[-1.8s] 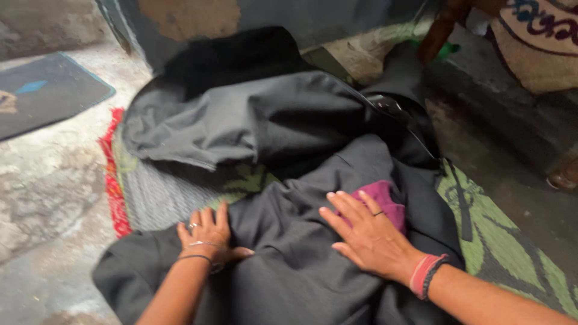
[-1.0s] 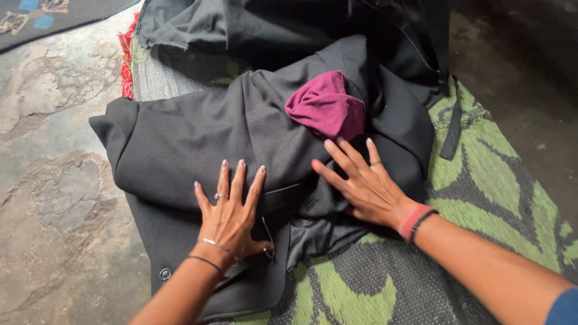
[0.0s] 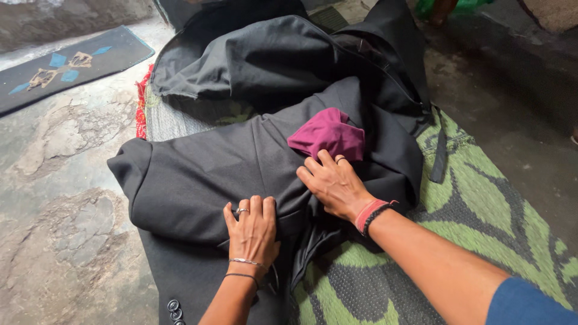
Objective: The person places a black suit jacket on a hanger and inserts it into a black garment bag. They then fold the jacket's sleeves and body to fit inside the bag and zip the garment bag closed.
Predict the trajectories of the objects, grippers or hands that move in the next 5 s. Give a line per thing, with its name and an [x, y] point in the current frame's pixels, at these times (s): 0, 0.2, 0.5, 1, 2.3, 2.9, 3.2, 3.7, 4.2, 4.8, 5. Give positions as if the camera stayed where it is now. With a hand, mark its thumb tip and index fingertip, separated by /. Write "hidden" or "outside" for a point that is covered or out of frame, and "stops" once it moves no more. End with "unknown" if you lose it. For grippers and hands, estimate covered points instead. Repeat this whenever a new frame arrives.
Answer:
black suit jacket on a hanger: [271, 194] [271, 191] [288, 192] [333, 201] [412, 205] stops
black garment bag: [284, 59] [284, 59] [284, 59] [284, 59] [284, 59] [284, 59] [284, 59] [284, 59] [284, 59] [288, 76] [287, 77]
green patterned woven mat with red trim: [424, 235] [424, 235] [424, 235] [424, 235] [214, 171] [212, 185] [204, 143] stops
left hand: [275, 239]/[269, 201] [275, 243]/[270, 198] [292, 248]/[287, 204] [352, 248]/[356, 203] [224, 219]/[211, 201] [178, 244]/[183, 231] [228, 192]/[215, 169] [266, 137]/[260, 114] [287, 130]/[278, 140] [286, 145]/[281, 155] [284, 136]/[280, 152]
right hand: [329, 195]/[308, 175] [328, 191]/[308, 175] [349, 201]/[327, 179] [428, 206]/[405, 178] [242, 232]/[225, 212] [224, 260]/[202, 234] [257, 191]/[244, 162] [337, 132]/[336, 107] [310, 121]/[315, 110] [301, 137]/[302, 136] [304, 129]/[309, 129]

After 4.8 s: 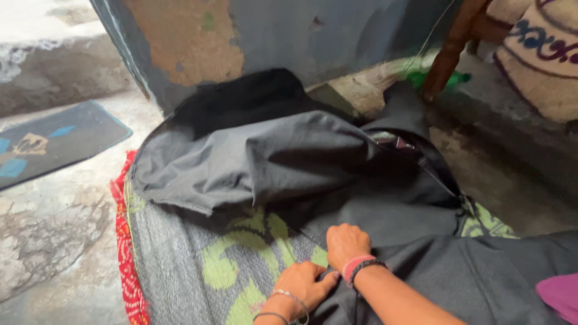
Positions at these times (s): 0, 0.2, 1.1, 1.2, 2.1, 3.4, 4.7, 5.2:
black garment bag: [298, 161] [298, 164] [290, 153] [278, 147] [249, 237] [278, 238] [298, 268] [346, 270]
magenta cloth: [562, 298] [562, 298] [562, 298] [562, 298] [562, 298] [562, 298] [562, 298] outside
left hand: [337, 279]/[326, 287] [331, 265]/[322, 279] [278, 201]/[291, 203] [258, 196]/[267, 202] outside [277, 288]/[257, 267] outside/[463, 274] outside/[511, 296]
right hand: [338, 248]/[338, 245] [344, 240]/[347, 238] [308, 267]/[307, 225] [328, 298]/[329, 224] outside [471, 224]/[452, 212] [553, 300]/[534, 259] outside

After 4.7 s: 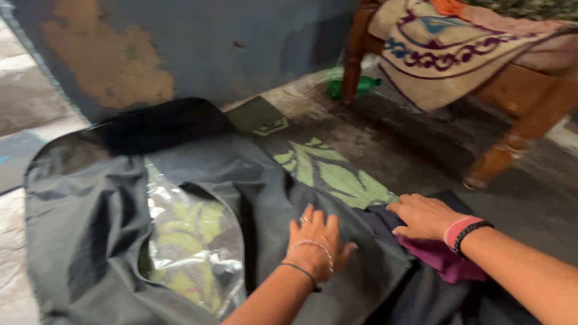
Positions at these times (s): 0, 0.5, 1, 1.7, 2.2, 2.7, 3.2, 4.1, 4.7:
black suit jacket on a hanger: [461, 293] [461, 293] [461, 293] [461, 293] [461, 293] [444, 308] [476, 310] [516, 282] [538, 264]
black garment bag: [199, 226] [236, 224] [236, 224] [236, 224] [236, 224] [228, 226] [218, 227] [193, 213] [212, 211]
magenta cloth: [444, 258] [489, 249] [426, 182] [392, 196] [392, 196] [392, 196] [392, 196] [392, 196] hidden
left hand: [355, 250]/[331, 222] [368, 273]/[370, 236] [361, 268]/[358, 235] [332, 248]/[330, 216] [327, 249]/[334, 217] [320, 249]/[336, 229] [310, 244]/[325, 214] [289, 225]/[282, 221] [336, 198]/[347, 223]
right hand: [396, 234]/[390, 209] [446, 254]/[437, 228] [434, 169]/[421, 184] outside/[379, 287] [413, 322]/[379, 288] [430, 276]/[395, 252] [470, 236]/[453, 208] [572, 180]/[557, 151] outside

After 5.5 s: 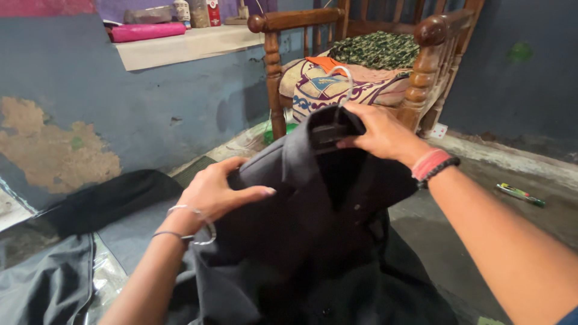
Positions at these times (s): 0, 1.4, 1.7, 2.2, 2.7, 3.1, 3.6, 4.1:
black suit jacket on a hanger: [312, 235] [311, 196] [322, 169] [306, 154] [220, 116] [121, 215] [22, 285] [1, 277]
left hand: [264, 194]/[248, 168] [258, 109]/[218, 61] [265, 45]/[232, 5] outside outside outside outside [8, 253]/[8, 246]
right hand: [338, 145]/[340, 115] [381, 102]/[370, 60] [412, 55]/[410, 1] [408, 14]/outside outside [217, 61]/[185, 11] [162, 170]/[151, 118] [139, 200]/[134, 167]

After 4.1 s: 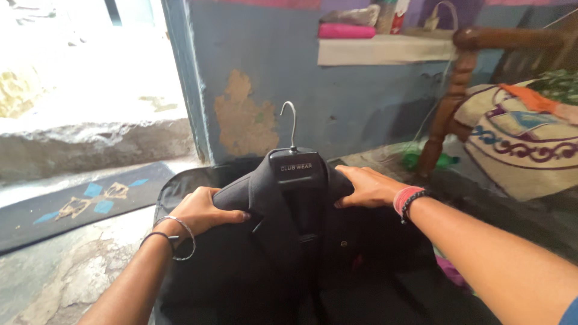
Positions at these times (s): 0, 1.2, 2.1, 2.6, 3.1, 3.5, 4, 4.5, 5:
black suit jacket on a hanger: [298, 262] [264, 267] [280, 266] [282, 263] [287, 266] [288, 269] [283, 278] [267, 272] [267, 278]
black garment bag: [194, 185] [194, 185] [194, 185] [194, 185] [194, 185] [194, 185] [198, 200] [185, 206] [176, 209]
left hand: [244, 218]/[233, 206] [200, 253]/[171, 257] [208, 257]/[188, 247] [203, 255]/[202, 256] [198, 251]/[200, 269] [220, 259]/[212, 263] [166, 264]/[172, 272] [165, 255]/[157, 265] [160, 263]/[157, 274]
right hand: [337, 204]/[334, 168] [269, 258]/[275, 236] [249, 255]/[276, 247] [253, 240]/[265, 255] [270, 232]/[268, 243] [276, 228]/[272, 244] [257, 233]/[260, 245] [176, 272]/[196, 230] [192, 257]/[200, 239]

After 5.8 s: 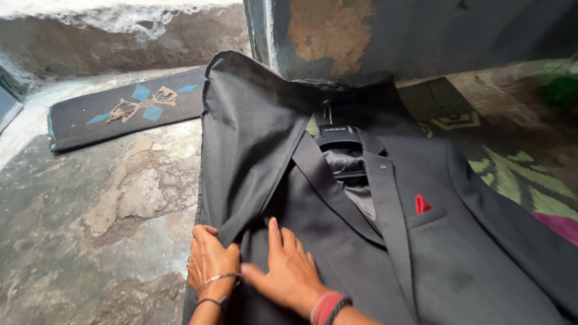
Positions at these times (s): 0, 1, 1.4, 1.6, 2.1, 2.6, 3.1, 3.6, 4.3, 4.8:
black suit jacket on a hanger: [379, 244] [395, 254] [399, 257] [399, 257] [387, 212] [386, 216] [401, 217] [388, 215] stops
black garment bag: [262, 144] [265, 141] [267, 143] [267, 143] [267, 143] [281, 136] [297, 147] [297, 130] [297, 130] [286, 136]
left hand: [232, 247]/[210, 234] [264, 228]/[242, 212] [315, 223]/[294, 197] [340, 236]/[320, 198] [351, 226]/[327, 176] [309, 223]/[281, 175] [296, 253]/[287, 220] [303, 225]/[275, 176] [296, 207]/[283, 173] [276, 210]/[266, 178]
right hand: [250, 272]/[275, 219] [276, 245]/[287, 219] [375, 225]/[374, 206] [389, 209]/[385, 189] [441, 186]/[485, 157] [429, 183]/[457, 174] [470, 196]/[481, 189] [435, 179]/[452, 139] [423, 207]/[408, 154] [412, 202]/[394, 155]

